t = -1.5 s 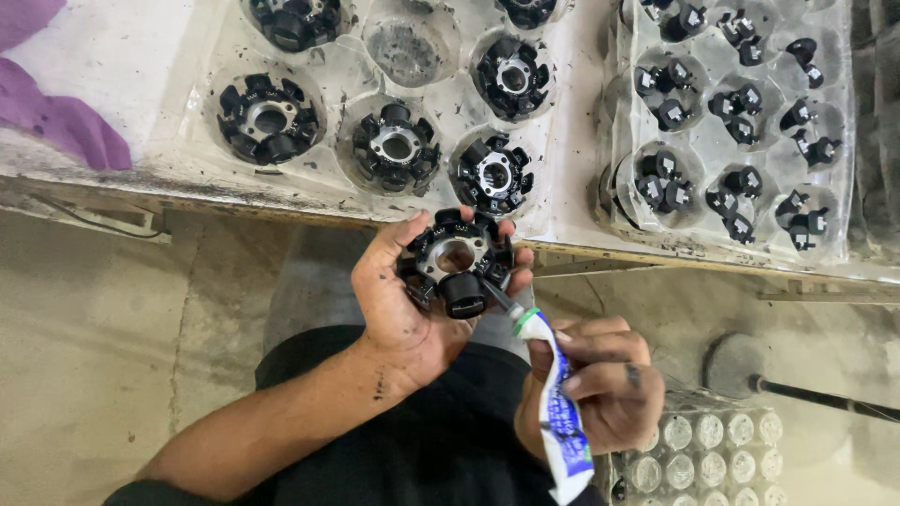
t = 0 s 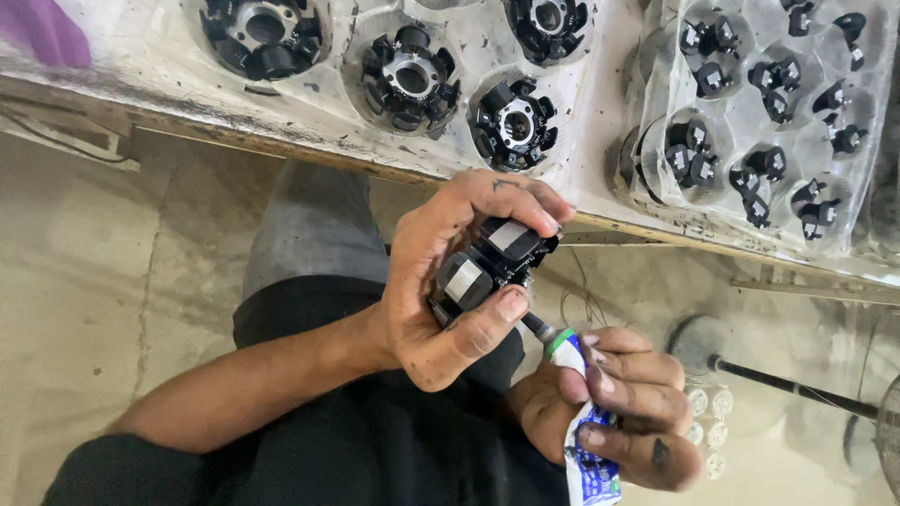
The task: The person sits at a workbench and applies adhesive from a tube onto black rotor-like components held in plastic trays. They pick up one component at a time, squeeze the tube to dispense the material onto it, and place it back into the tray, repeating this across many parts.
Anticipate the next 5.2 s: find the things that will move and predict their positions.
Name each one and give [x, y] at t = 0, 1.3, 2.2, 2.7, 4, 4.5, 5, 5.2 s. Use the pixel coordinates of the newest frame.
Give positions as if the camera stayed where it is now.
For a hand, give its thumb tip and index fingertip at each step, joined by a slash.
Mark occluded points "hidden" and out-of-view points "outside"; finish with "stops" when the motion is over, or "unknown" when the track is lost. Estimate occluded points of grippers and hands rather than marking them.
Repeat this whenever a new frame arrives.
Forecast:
blue and white adhesive tube: [584, 415] [622, 392] [599, 318] [573, 233] [587, 240] [592, 295] [571, 294] [567, 297]
black rotor-like ring with metal hub: [492, 263] [427, 89] outside stops
left hand: [506, 296]/[529, 231] [400, 17]/[438, 16] outside [54, 30]/[63, 23] [121, 34]/[110, 18] [452, 136]/[413, 87] [459, 123]/[407, 81] [456, 120]/[406, 81]
right hand: [573, 379]/[610, 427] [629, 358]/[647, 394] [594, 269]/[610, 305] [569, 213]/[593, 193] [588, 215]/[604, 220] [579, 262]/[605, 263] [555, 260]/[583, 263] [550, 267]/[580, 269]

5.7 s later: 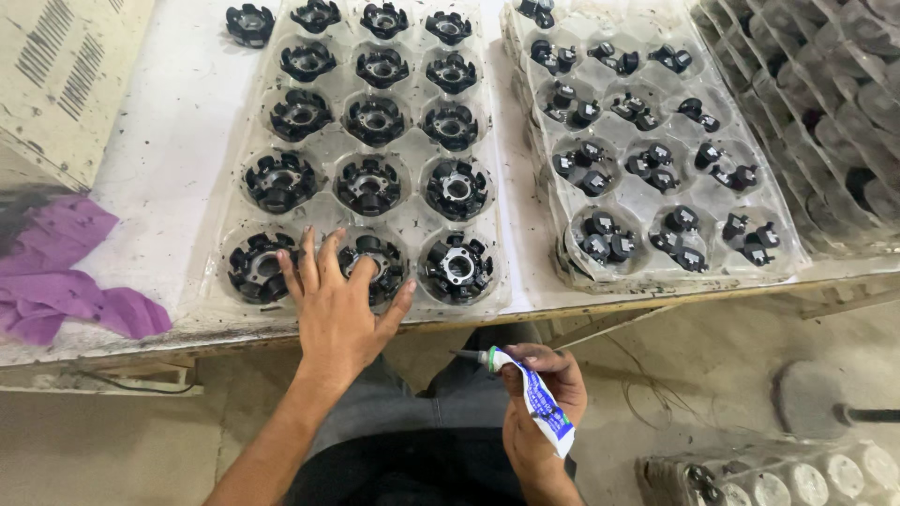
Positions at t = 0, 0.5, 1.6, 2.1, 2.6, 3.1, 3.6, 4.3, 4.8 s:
blue and white adhesive tube: [536, 395] [530, 389] [520, 337] [524, 349] [519, 343] [516, 341] [512, 334] [540, 381] [522, 435]
black rotor-like ring with metal hub: [371, 267] [371, 267] [371, 267] [371, 267] [371, 267] [371, 267] [371, 267] [355, 301] [364, 338]
left hand: [409, 284]/[370, 275] [410, 282]/[369, 269] [345, 352]/[316, 332] [340, 353]/[310, 334] [340, 352]/[311, 338] [338, 349]/[311, 338] [366, 321]/[337, 312] [354, 339]/[335, 305] [302, 347]/[361, 298]
right hand: [507, 372]/[530, 365] [504, 368]/[525, 361] [502, 328]/[536, 330] [511, 335]/[542, 342] [508, 328]/[538, 335] [505, 324]/[532, 331] [506, 311]/[525, 317] [514, 351]/[549, 357] [500, 424]/[539, 434]

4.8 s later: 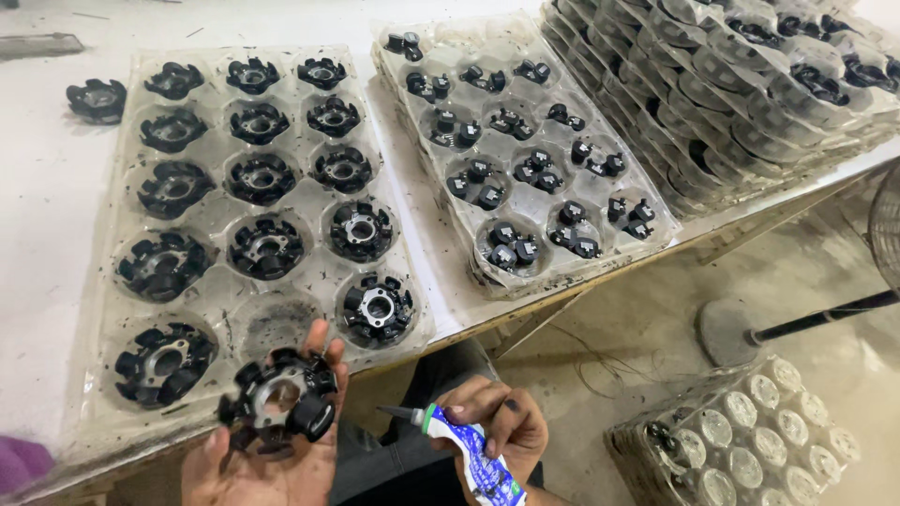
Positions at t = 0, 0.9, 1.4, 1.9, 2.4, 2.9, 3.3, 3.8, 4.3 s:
blue and white adhesive tube: [471, 450] [465, 472] [477, 460] [475, 462] [469, 474] [467, 487] [473, 482] [513, 423] [518, 473]
black rotor-like ring with metal hub: [278, 402] [310, 404] [320, 403] [317, 403] [321, 410] [330, 410] [333, 409] [304, 411] [318, 433]
left hand: [217, 429]/[278, 358] [258, 394]/[307, 356] [279, 384]/[322, 356] [275, 384]/[320, 353] [279, 390]/[330, 361] [291, 392]/[341, 365] [291, 391]/[342, 365] [278, 409]/[311, 358] [353, 446]/[357, 387]
right hand: [447, 446]/[488, 443] [439, 468]/[487, 472] [454, 455]/[504, 449] [450, 452]/[503, 443] [440, 462]/[489, 454] outside/[480, 485] [442, 481]/[488, 468] [483, 412]/[508, 400] [497, 460]/[553, 440]

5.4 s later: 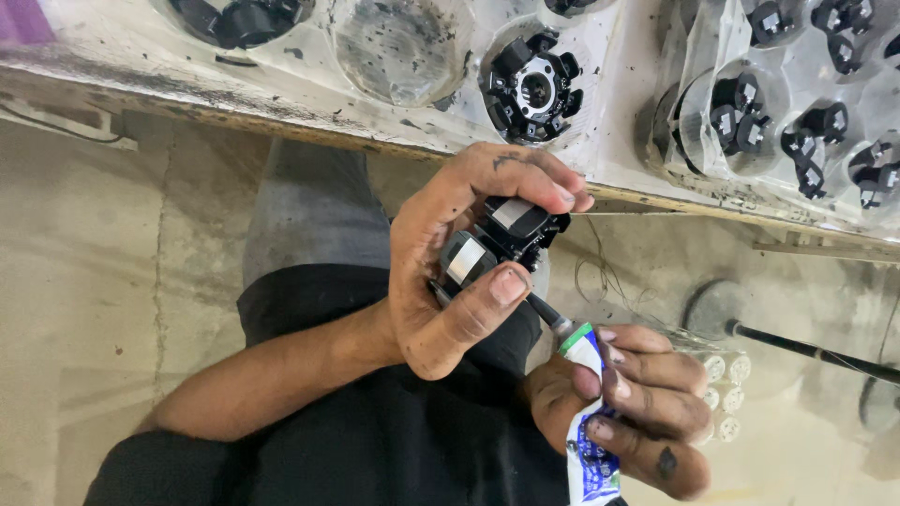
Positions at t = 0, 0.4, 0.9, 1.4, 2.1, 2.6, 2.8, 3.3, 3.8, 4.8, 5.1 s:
blue and white adhesive tube: [589, 408] [605, 405] [631, 395] [640, 389] [691, 327] [647, 308] [636, 324] [578, 358] [550, 359] [647, 376] [641, 386]
black rotor-like ring with metal hub: [495, 246] [483, 230] [403, 25] [402, 31] [400, 38] stops
black rotor-like ring with metal hub: [533, 90] [533, 90] [533, 90] [533, 90] [569, 126] [536, 206] [497, 150] [488, 188] [493, 207] [500, 220] [507, 240]
left hand: [514, 277]/[545, 203] [451, 211]/[505, 163] outside [463, 19]/outside [568, 190]/[545, 129] [498, 255]/[530, 110] [421, 150]/[474, 43] [417, 129]/[509, 115] [429, 138]/[513, 142] [472, 207]/[511, 154] [514, 270]/[543, 184]
right hand: [581, 371]/[614, 421] [607, 376]/[639, 419] [645, 366]/[659, 402] [645, 351]/[663, 390] [694, 312]/[696, 312] [646, 284]/[666, 287] [614, 281]/[649, 308] [549, 309]/[641, 349] [531, 313]/[572, 367] [632, 333]/[659, 342] [618, 362]/[642, 380]

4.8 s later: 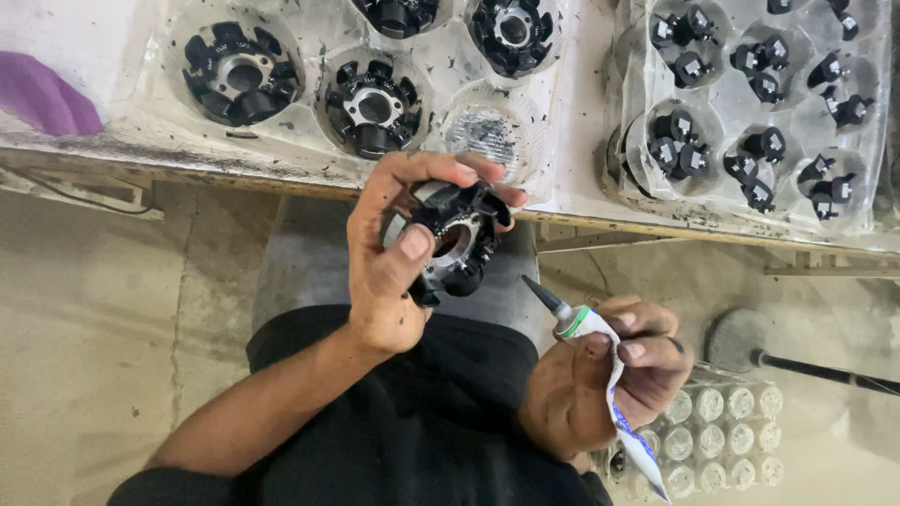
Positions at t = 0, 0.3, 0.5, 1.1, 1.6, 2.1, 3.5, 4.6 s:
blue and white adhesive tube: [613, 382] [608, 392] [598, 415] [566, 423] [567, 430] [618, 437] [614, 346] [530, 366]
black rotor-like ring with metal hub: [450, 242] [456, 258] [467, 273] [479, 286] [479, 283] [462, 237] [493, 130] [493, 130]
black rotor-like ring with metal hub: [512, 29] [512, 29] [512, 29] [512, 29] [512, 29] [512, 29] [528, 75] [460, 222]
left hand: [422, 232]/[459, 188] [461, 281]/[485, 210] [476, 299]/[501, 226] [488, 311]/[512, 247] [485, 308]/[512, 243] [432, 216]/[470, 185] [533, 95]/[501, 91] [400, 173]/[478, 164]
right hand: [594, 341]/[622, 350] [582, 369]/[611, 388] [583, 394]/[624, 419] [548, 386]/[583, 431] [552, 382]/[583, 439] [631, 419]/[639, 454] [595, 309]/[618, 319] [499, 340]/[531, 362]

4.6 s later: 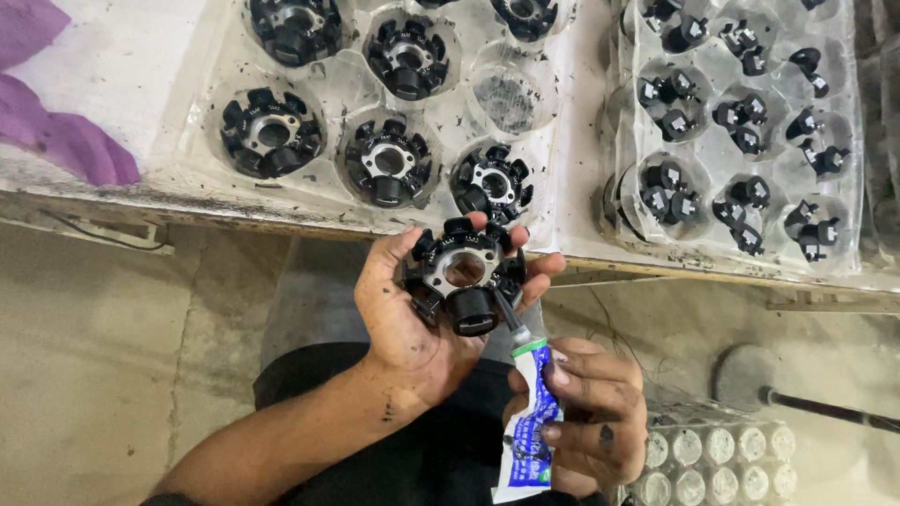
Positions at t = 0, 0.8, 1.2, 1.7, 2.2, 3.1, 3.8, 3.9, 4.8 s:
blue and white adhesive tube: [533, 410] [567, 406] [616, 425] [580, 452] [574, 459] [600, 460] [609, 410] [611, 398] [555, 315]
black rotor-like ring with metal hub: [465, 273] [463, 269] [457, 283] [455, 321] [469, 328] [475, 299] [514, 89] [521, 96] [522, 79]
left hand: [410, 227]/[482, 220] [408, 219]/[481, 207] [404, 269]/[465, 224] [465, 365]/[512, 285] [479, 370]/[526, 297] [448, 298]/[497, 246] [532, 30]/[522, 49] [528, 62]/[535, 59] [495, 255]/[521, 258]
right hand: [502, 383]/[534, 407] [547, 357]/[590, 400] [595, 383]/[652, 393] [567, 411]/[608, 460] [574, 423]/[601, 477] [598, 429]/[627, 478] [601, 379]/[631, 415] [603, 361]/[630, 401] [533, 307]/[563, 319]

